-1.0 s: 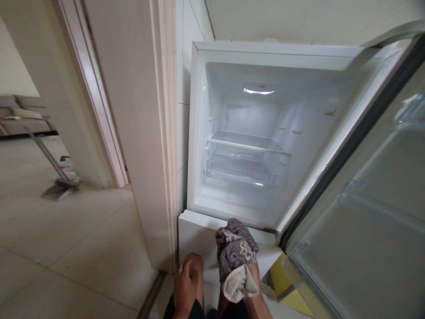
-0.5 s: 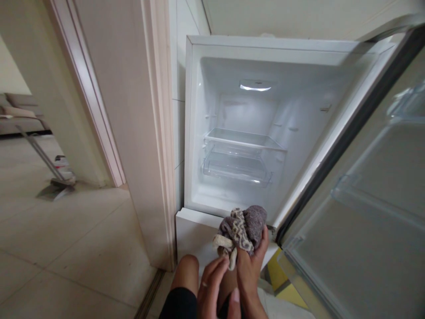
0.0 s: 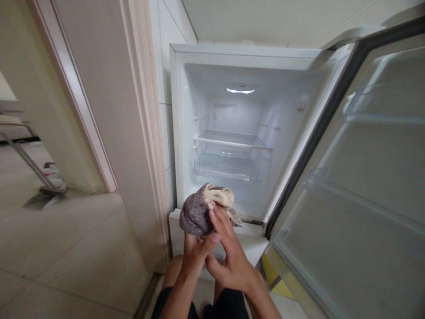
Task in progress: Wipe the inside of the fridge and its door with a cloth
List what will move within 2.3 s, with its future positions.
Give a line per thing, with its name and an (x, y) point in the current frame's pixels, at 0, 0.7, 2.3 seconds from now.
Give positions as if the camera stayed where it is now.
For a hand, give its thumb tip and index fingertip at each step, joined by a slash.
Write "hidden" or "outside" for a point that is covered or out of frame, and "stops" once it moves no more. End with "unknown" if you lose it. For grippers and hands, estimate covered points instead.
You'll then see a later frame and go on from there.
gray and cream patterned cloth: (207, 209) (180, 149) (205, 144)
left hand: (217, 233)/(205, 205) (186, 149)/(162, 150) (212, 146)/(212, 145)
right hand: (208, 251)/(211, 213) (236, 219)/(239, 200) (230, 175)/(227, 167)

